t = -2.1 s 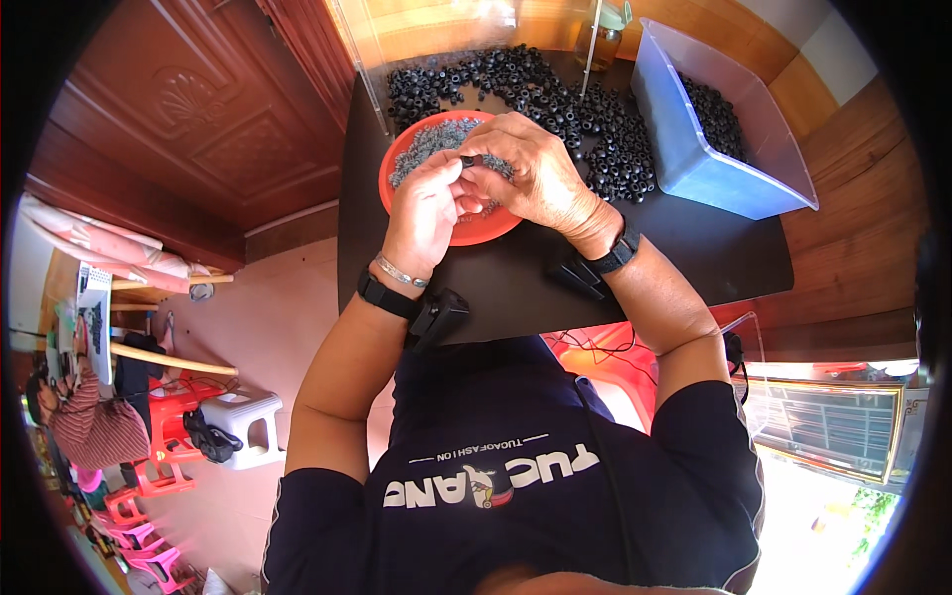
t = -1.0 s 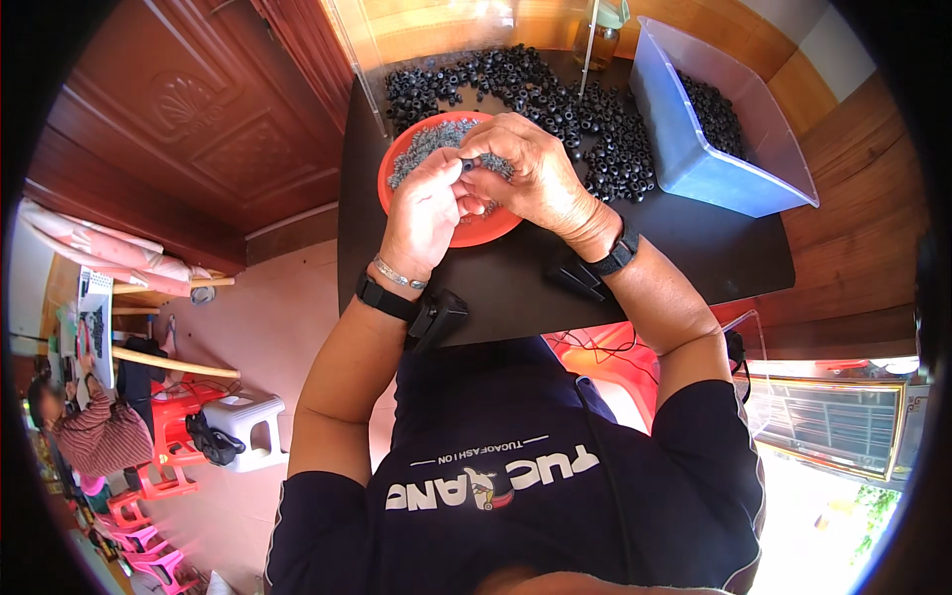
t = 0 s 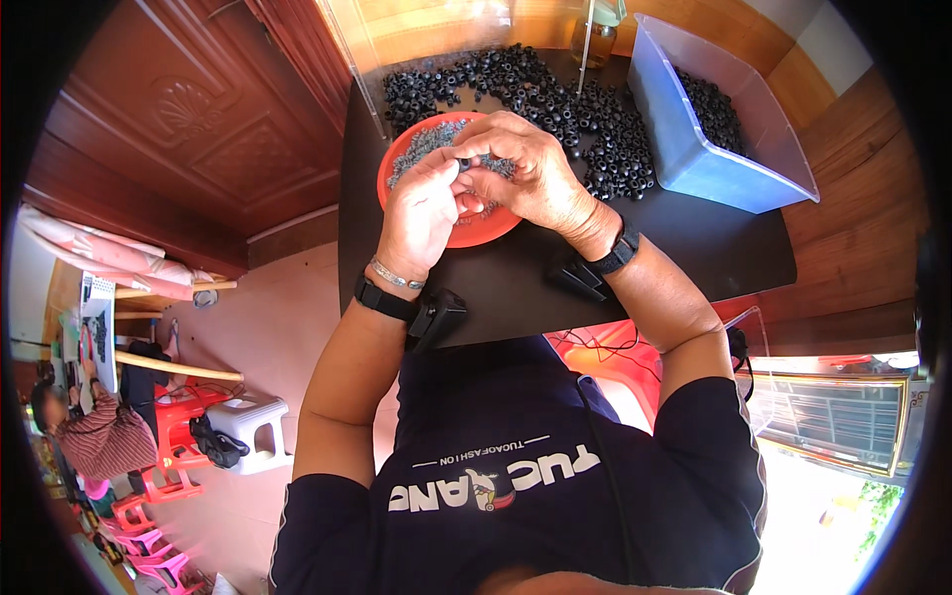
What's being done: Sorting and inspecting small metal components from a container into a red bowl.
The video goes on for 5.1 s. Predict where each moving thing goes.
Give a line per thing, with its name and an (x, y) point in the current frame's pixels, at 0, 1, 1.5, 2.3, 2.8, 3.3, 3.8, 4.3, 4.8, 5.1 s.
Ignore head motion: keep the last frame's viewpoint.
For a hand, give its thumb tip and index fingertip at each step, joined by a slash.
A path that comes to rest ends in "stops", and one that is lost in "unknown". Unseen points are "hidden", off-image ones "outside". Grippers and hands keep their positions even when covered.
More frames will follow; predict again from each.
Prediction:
small black cap: (464, 162) (470, 168) (468, 168) (462, 164) (464, 167) (420, 142) (429, 145) stops
left hand: (445, 158)/(469, 151) (448, 160)/(472, 156) (446, 160)/(474, 153) (439, 157)/(467, 152) (446, 160)/(472, 154) (404, 144)/(425, 145) (413, 148)/(436, 149) stops
right hand: (471, 177)/(455, 150) (472, 184)/(466, 156) (471, 183)/(462, 157) (469, 181)/(462, 153) (469, 185)/(462, 156) (491, 159)/(487, 149) (489, 193)/(489, 188) (484, 189)/(483, 186) (477, 186)/(477, 178) (476, 192)/(472, 182)

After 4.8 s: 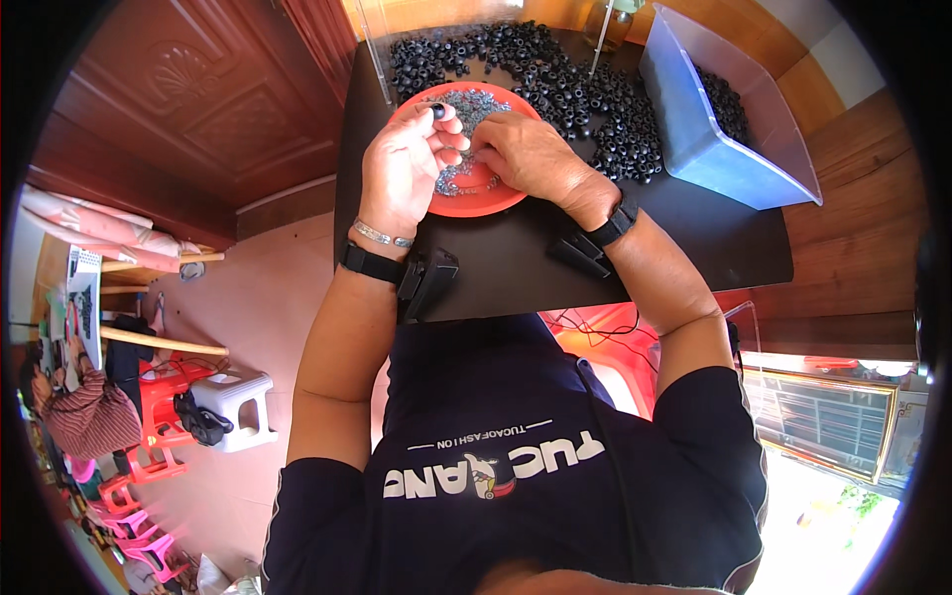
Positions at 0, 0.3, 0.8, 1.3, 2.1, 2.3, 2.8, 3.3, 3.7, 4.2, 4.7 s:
small black cap: (437, 110) (438, 111) (442, 114) (446, 117) (465, 128) (457, 127) (463, 129) (442, 118) (441, 115) (440, 114) (463, 128)
right hand: (483, 157)/(484, 149) (482, 163)/(478, 153) (481, 158)/(473, 149) (492, 130)/(490, 122) (500, 132)/(495, 118) (500, 130)/(496, 116) (494, 132)/(493, 121) (496, 138)/(497, 131) (487, 165)/(485, 159) (483, 159)/(480, 154) (488, 124)/(482, 111)

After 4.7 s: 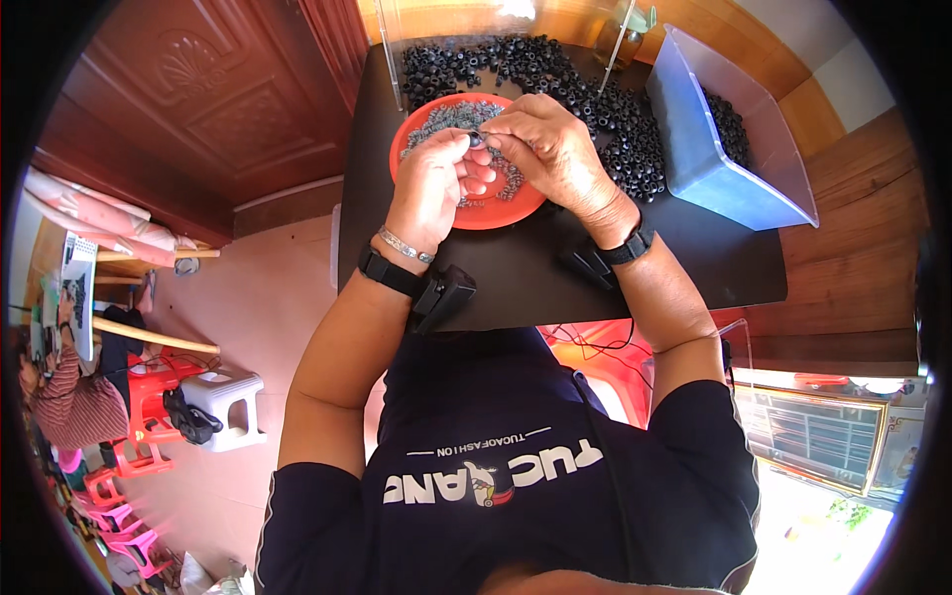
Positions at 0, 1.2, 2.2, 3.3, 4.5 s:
right hand: (501, 138)/(496, 125) (503, 136)/(501, 115) (572, 142)/(567, 134) (511, 146)/(497, 128) (499, 143)/(485, 144)

